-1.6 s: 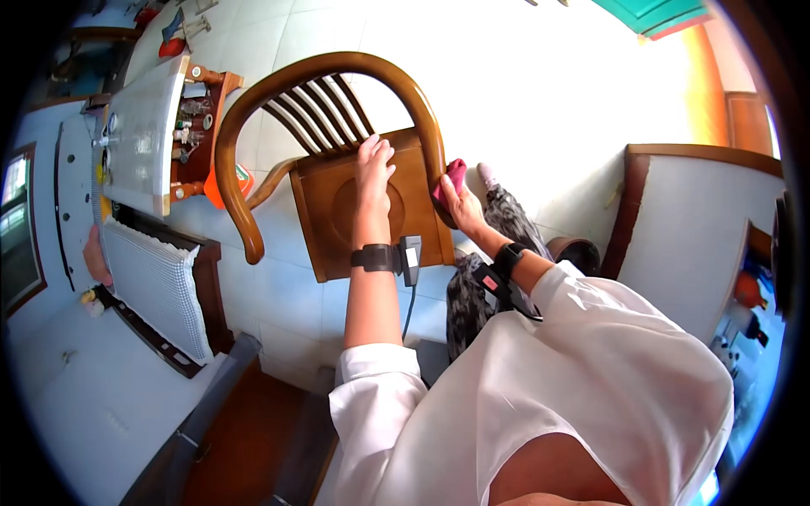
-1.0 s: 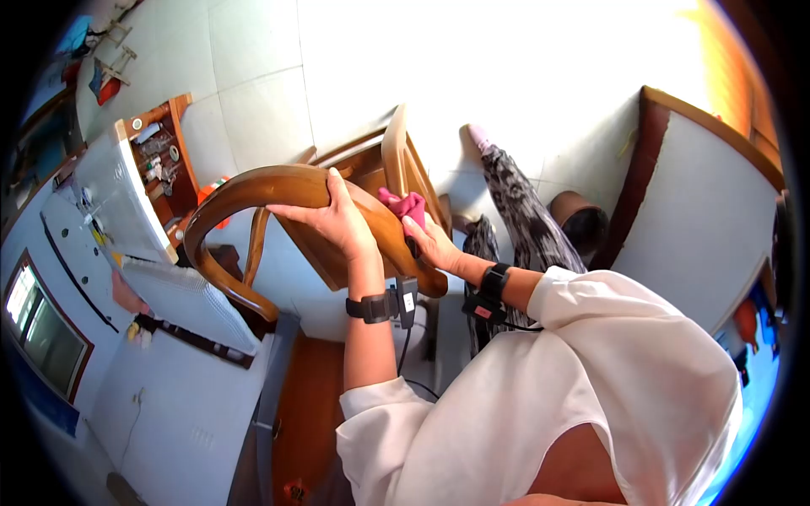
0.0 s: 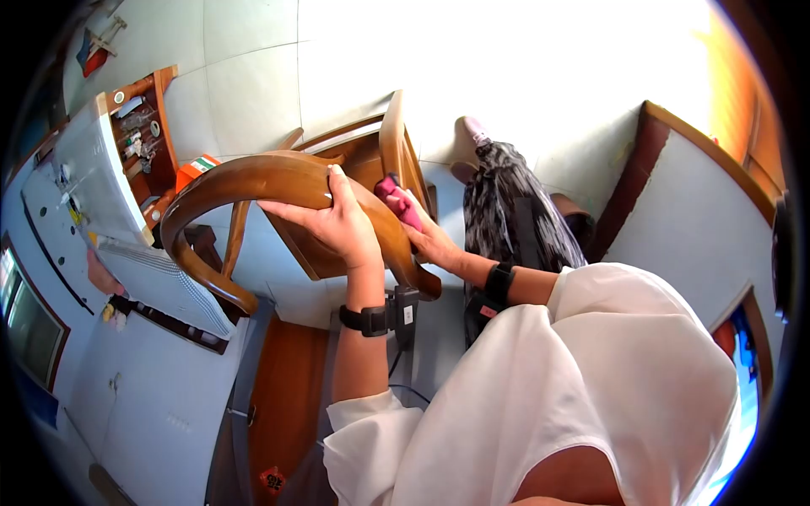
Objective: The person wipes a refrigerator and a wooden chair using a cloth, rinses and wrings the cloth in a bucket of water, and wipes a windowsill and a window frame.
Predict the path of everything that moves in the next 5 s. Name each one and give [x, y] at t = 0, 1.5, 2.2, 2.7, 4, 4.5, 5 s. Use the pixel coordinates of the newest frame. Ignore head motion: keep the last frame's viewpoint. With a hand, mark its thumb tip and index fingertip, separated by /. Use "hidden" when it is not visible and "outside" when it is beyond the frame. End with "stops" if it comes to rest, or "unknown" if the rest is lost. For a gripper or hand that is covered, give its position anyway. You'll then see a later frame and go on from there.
wooden armchair: [323, 196] [307, 160] [253, 152] [226, 150] [220, 162] [221, 163] [214, 170]
pink cloth: [397, 201] [393, 99] [375, 134] [263, 157] [231, 177] [190, 193] [271, 179]
left hand: [333, 171]/[261, 201] [242, 175]/[231, 207] [238, 181]/[200, 220] [207, 178]/[199, 223] [161, 211]/[169, 248] [161, 223]/[172, 251] [166, 209]/[164, 242]
right hand: [400, 224]/[399, 191] [386, 105]/[396, 92] [375, 137]/[379, 127] [258, 157]/[264, 167] [223, 174]/[236, 183] [186, 194]/[187, 203] [267, 182]/[272, 182]

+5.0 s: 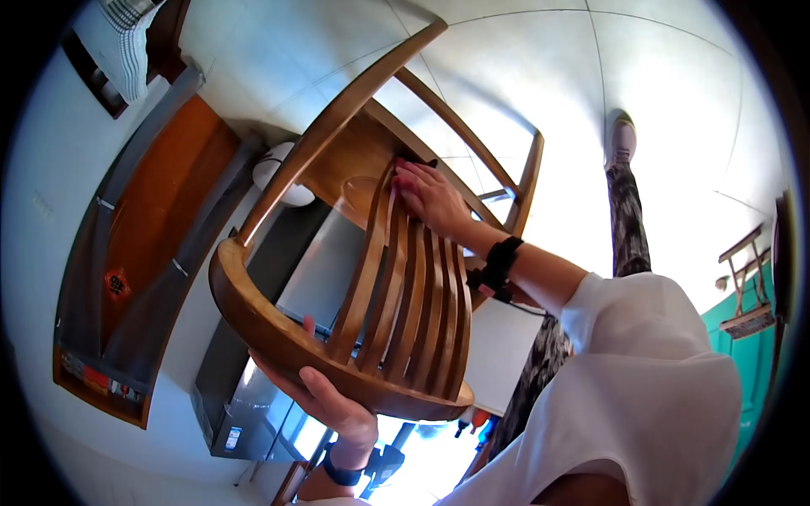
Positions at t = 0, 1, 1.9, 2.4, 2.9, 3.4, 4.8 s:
wooden armchair: [399, 215] [374, 206] [362, 204] [373, 202] [401, 205] [437, 252] [450, 256]
pink cloth: [405, 177] [368, 111] [389, 124] [395, 129] [445, 166] [491, 227] [441, 320]
left hand: [333, 375]/[257, 347] [359, 368]/[307, 353] [313, 373]/[256, 344] [318, 372]/[255, 346] [354, 378]/[270, 350] [407, 378]/[326, 373] [309, 384]/[269, 333]
right hand: [403, 191]/[397, 169] [366, 127]/[381, 94] [379, 150]/[411, 97] [403, 155]/[398, 106] [430, 182]/[443, 148] [486, 246]/[496, 208] [455, 347]/[443, 331]

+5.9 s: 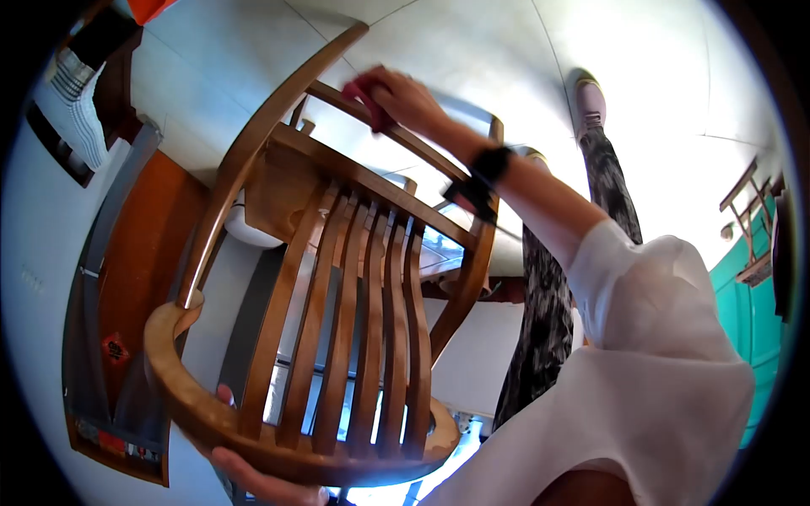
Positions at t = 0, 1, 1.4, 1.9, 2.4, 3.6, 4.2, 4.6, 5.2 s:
wooden armchair: [348, 228] [330, 215] [339, 224] [270, 307] [170, 397] [164, 227] [261, 173] [293, 174] [260, 196]
pink cloth: [367, 99] [340, 96] [411, 140] [504, 219] [146, 311] [205, 160] [287, 72] [347, 42] [229, 152]
left hand: [260, 449]/[181, 415] [249, 406]/[197, 386] [247, 404]/[201, 383] [215, 452]/[183, 413] [233, 446]/[181, 428] [149, 320]/[159, 322] [198, 336]/[184, 331] [218, 309]/[201, 307] [199, 330]/[188, 326]
right hand: [372, 88]/[364, 77] [346, 122]/[329, 111] [426, 166]/[406, 161] [509, 219]/[505, 219] [137, 315]/[137, 279] [218, 191]/[197, 188] [280, 74]/[295, 64] [337, 44]/[350, 30] [232, 167]/[224, 157]

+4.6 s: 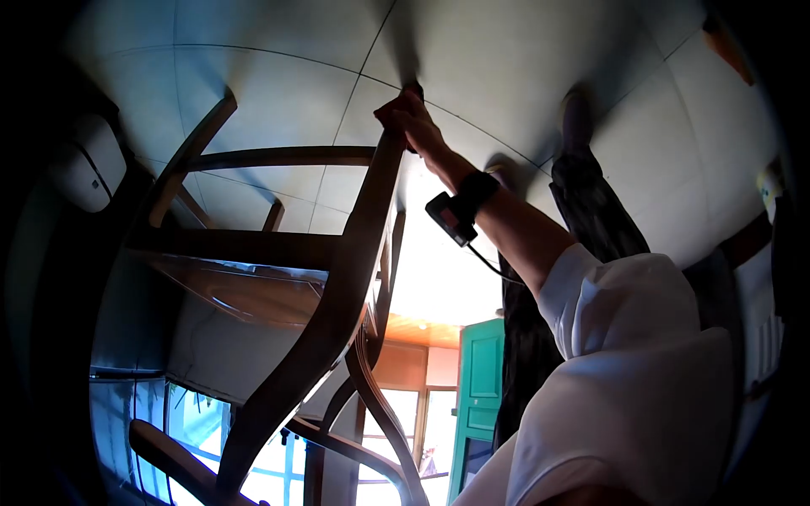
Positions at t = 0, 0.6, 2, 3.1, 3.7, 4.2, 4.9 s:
wooden armchair: [304, 297] [271, 343] [167, 380] [178, 308] [192, 305] [148, 334] [159, 314]
pink cloth: [399, 111] [301, 310] [145, 265] [301, 166] [315, 161] [244, 201] [359, 186]
left hand: [329, 490]/[262, 491] outside outside outside outside outside outside
right hand: [394, 111]/[408, 93] [331, 355]/[306, 327] [154, 271]/[126, 253] [299, 180]/[295, 152] [307, 182]/[322, 146] [245, 209]/[241, 178] [378, 184]/[349, 176]

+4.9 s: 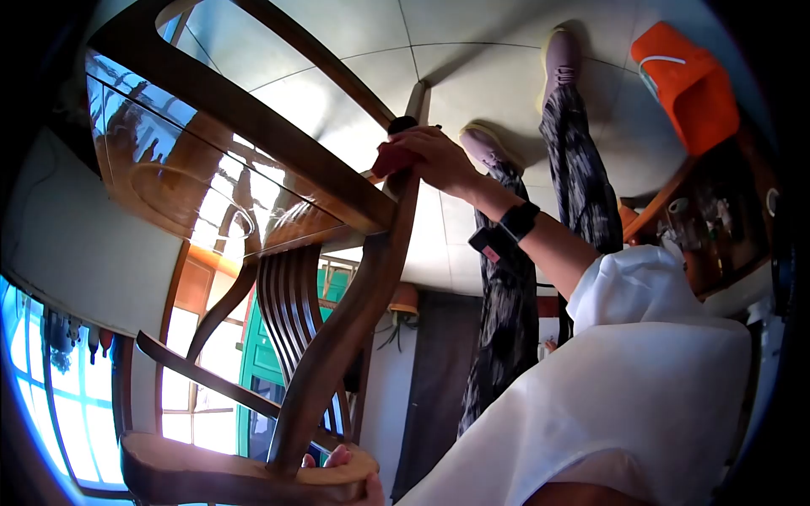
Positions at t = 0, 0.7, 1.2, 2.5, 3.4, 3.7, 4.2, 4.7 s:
wooden armchair: [278, 228] [292, 169] [259, 195] [256, 292] [283, 279] stops
pink cloth: [395, 152] [416, 115] [394, 180] outside [269, 272] [301, 382] [272, 275] [267, 333]
left hand: [364, 466]/[285, 482] [362, 445]/[277, 460] [373, 465]/[283, 481] [351, 496]/[286, 493] [283, 410]/[278, 418] stops
right hand: [410, 161]/[396, 140] [421, 122]/[419, 106] [414, 204]/[394, 178] unknown

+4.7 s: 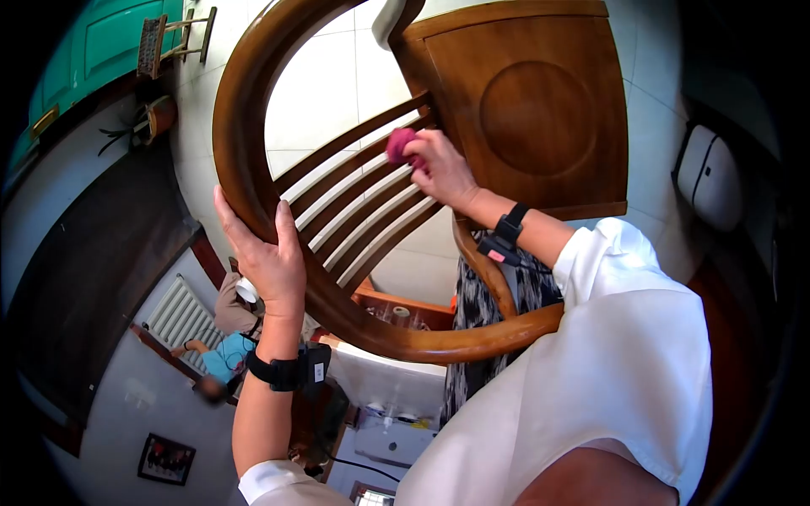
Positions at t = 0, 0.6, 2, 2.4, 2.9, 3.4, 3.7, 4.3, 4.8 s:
pink cloth: [404, 147] [360, 135] [418, 75] [442, 120] [465, 168] [433, 117] [427, 104] [437, 96] [457, 210]
left hand: [283, 204]/[215, 187] [276, 202]/[217, 188] [265, 204]/[217, 188] stops
right hand: [422, 167]/[410, 147] [381, 161]/[368, 138] [433, 88]/[418, 83] [449, 68]/[448, 70] [471, 162]/[458, 159] [447, 134]/[427, 114] [450, 134]/[425, 106] [466, 113]/[436, 94] [472, 216]/[455, 213]

